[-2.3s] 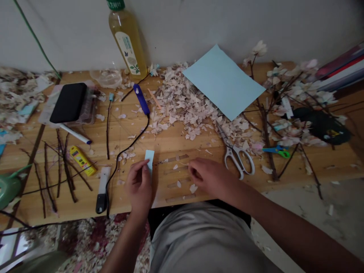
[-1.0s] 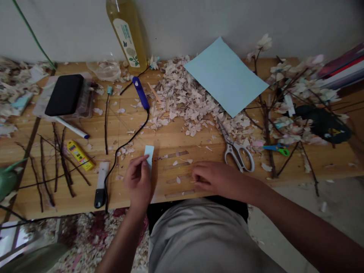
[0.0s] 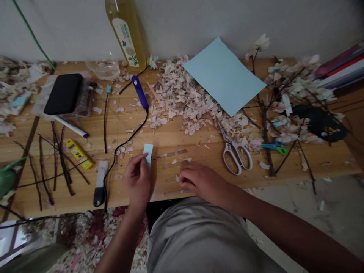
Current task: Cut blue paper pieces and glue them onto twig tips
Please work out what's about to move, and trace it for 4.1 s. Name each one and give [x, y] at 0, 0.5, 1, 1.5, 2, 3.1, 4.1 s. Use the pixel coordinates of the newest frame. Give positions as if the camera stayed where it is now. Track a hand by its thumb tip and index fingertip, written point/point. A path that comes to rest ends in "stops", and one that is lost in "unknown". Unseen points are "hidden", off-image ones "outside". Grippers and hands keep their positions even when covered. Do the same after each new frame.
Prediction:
small light blue paper strip: [148, 154] [149, 155] [151, 155] [161, 156] [161, 163] [161, 154] [160, 157]
blue hot glue gun: [139, 92] [139, 92] [139, 92] [139, 92] [139, 92] [147, 83] [141, 48]
left hand: [144, 159]/[147, 155] [144, 159]/[148, 155] [147, 160]/[150, 156] [156, 163]/[162, 158] [156, 163]/[161, 159] [156, 161]/[161, 155] [154, 161]/[160, 156]
right hand: [183, 184]/[183, 184] [178, 177]/[178, 178] [179, 172]/[178, 174] [121, 137]/[117, 139] [100, 138]/[95, 140] [144, 101]/[150, 98] [143, 69]/[151, 59]

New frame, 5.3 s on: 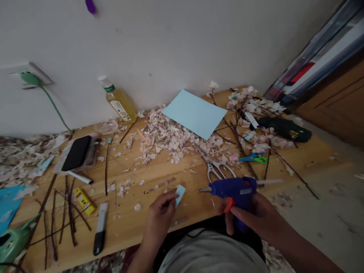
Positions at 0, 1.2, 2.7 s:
small light blue paper strip: [179, 195] [190, 195] [190, 195]
blue hot glue gun: [234, 193] [231, 204] [223, 189]
left hand: [175, 200]/[178, 197] [186, 192]/[199, 187] [184, 193]/[186, 178]
right hand: [226, 205]/[222, 206] [219, 207]/[222, 212] [217, 196]/[217, 191]

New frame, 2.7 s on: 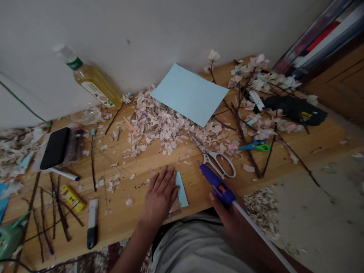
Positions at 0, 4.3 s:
blue hot glue gun: [218, 186] [206, 188]
left hand: [177, 187]/[179, 173] [74, 133]/[65, 139]
right hand: [211, 193]/[212, 186] [199, 192]/[200, 188]

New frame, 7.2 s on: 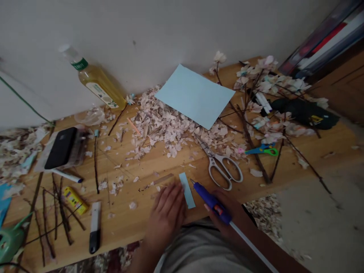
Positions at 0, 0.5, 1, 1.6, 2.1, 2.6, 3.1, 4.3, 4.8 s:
blue hot glue gun: [213, 202] [204, 194] [202, 190] [202, 189] [202, 189] [204, 193] [205, 195] [208, 201] [210, 204]
left hand: [179, 205]/[187, 189] [180, 197]/[187, 182] [181, 196]/[187, 180] stops
right hand: [209, 206]/[207, 201] [201, 198]/[202, 196] [199, 192]/[202, 192] [199, 191]/[203, 194] [197, 191]/[204, 195] [199, 195]/[208, 200] [199, 197]/[210, 203] [201, 201]/[211, 207] [203, 205]/[210, 209]

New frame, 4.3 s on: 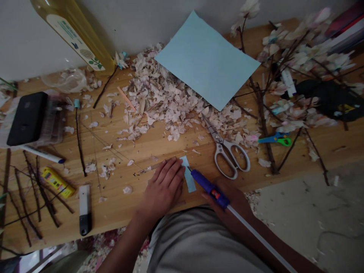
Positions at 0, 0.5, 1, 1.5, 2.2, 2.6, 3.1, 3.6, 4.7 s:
blue hot glue gun: [210, 190] [212, 193] [213, 195] [214, 200] [216, 202] [213, 198] [215, 201] [216, 202] [216, 211]
left hand: [180, 181]/[186, 169] [181, 181]/[186, 168] [180, 182]/[185, 174] [180, 182]/[186, 174] [187, 189]/[187, 180] [186, 188]/[187, 180] [184, 189]/[190, 180] [187, 192]/[190, 182] [184, 190]/[190, 183]
right hand: [204, 190]/[213, 195] [206, 194]/[212, 197] [207, 196]/[212, 198] [208, 200]/[216, 207] [209, 204]/[212, 201] [207, 200]/[212, 201] [209, 203]/[216, 206] [211, 204]/[214, 205] [212, 212]/[217, 215]

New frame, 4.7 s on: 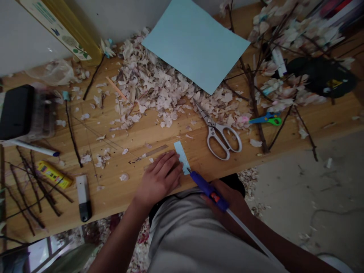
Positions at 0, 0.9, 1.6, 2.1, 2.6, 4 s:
blue hot glue gun: [209, 191] [211, 190] [213, 194] [212, 187] [213, 186] [223, 196]
right hand: [206, 192]/[211, 195] [205, 193]/[212, 196] [209, 195]/[216, 200] [205, 191]/[214, 196] [205, 188]/[210, 194] [212, 197]/[214, 198]

